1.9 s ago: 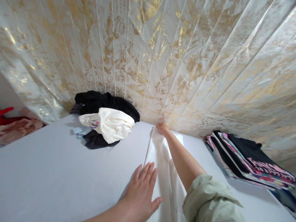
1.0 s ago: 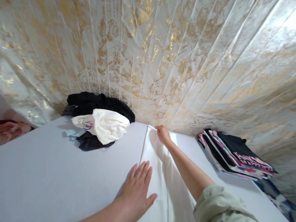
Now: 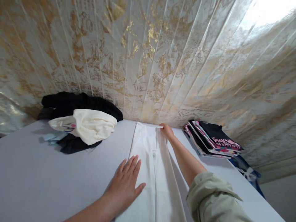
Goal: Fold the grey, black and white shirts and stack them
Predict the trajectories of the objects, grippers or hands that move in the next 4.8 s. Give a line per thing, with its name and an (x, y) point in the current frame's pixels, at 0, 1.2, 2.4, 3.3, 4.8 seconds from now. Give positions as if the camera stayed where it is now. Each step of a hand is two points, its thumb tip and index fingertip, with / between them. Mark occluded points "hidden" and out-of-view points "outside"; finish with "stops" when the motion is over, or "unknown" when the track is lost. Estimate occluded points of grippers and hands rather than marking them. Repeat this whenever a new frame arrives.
white shirt: (150, 175) (150, 177) (150, 185) stops
left hand: (143, 183)/(141, 162) (143, 182)/(141, 162) (144, 155)/(144, 155) (146, 153)/(145, 157) (150, 154)/(153, 151)
right hand: (162, 129)/(160, 126) (162, 133)/(160, 131) (151, 157)/(150, 153) (149, 154)/(148, 158) (163, 153)/(160, 150)

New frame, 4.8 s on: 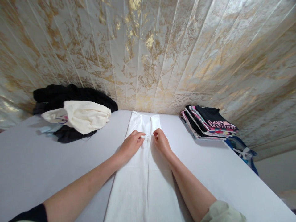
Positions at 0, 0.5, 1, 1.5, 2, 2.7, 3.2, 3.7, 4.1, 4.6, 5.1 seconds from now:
right hand: (157, 138)/(154, 135) (157, 137)/(153, 134) (154, 139)/(149, 138) (153, 138)/(149, 138) (150, 139)/(147, 138) (151, 139)/(148, 139) (150, 138)/(149, 138) (149, 158)/(144, 155) (142, 190)/(138, 189) (149, 208)/(142, 212) (151, 157)/(152, 159)

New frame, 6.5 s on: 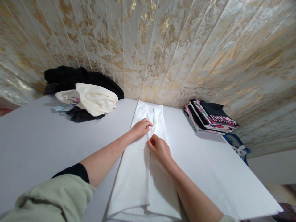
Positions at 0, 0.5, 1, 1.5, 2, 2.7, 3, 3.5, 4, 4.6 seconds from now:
left hand: (147, 127)/(152, 127) (150, 127)/(152, 126) (149, 153)/(152, 140) (147, 184)/(149, 177) (147, 216)/(146, 213) (147, 202)/(148, 209) (153, 197)/(154, 191) (148, 158)/(149, 146) (149, 132)/(153, 131) (152, 135)/(153, 130)
right hand: (150, 142)/(150, 145) (154, 140)/(152, 138) (157, 139)/(151, 135) (156, 139)/(150, 133) (154, 140)/(148, 135) (155, 140)/(151, 131) (157, 139)/(152, 130) (157, 138)/(151, 133) (154, 140)/(149, 131) (160, 137)/(157, 136)

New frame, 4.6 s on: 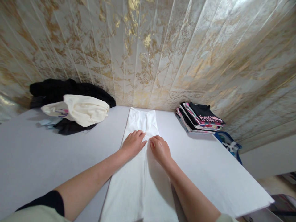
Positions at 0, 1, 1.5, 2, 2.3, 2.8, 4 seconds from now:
white shirt: (141, 159) (143, 156) stops
left hand: (145, 141)/(146, 135) (146, 144)/(146, 136) (146, 144)/(145, 136) (146, 145)/(145, 137) (147, 145)/(145, 137) (146, 145)/(144, 136) (144, 202)/(151, 195)
right hand: (153, 142)/(150, 141) (148, 120)/(149, 115) (141, 118)/(141, 114) (140, 115)/(139, 111) (135, 117)/(134, 113) (127, 120)/(131, 113) (150, 140)/(151, 131)

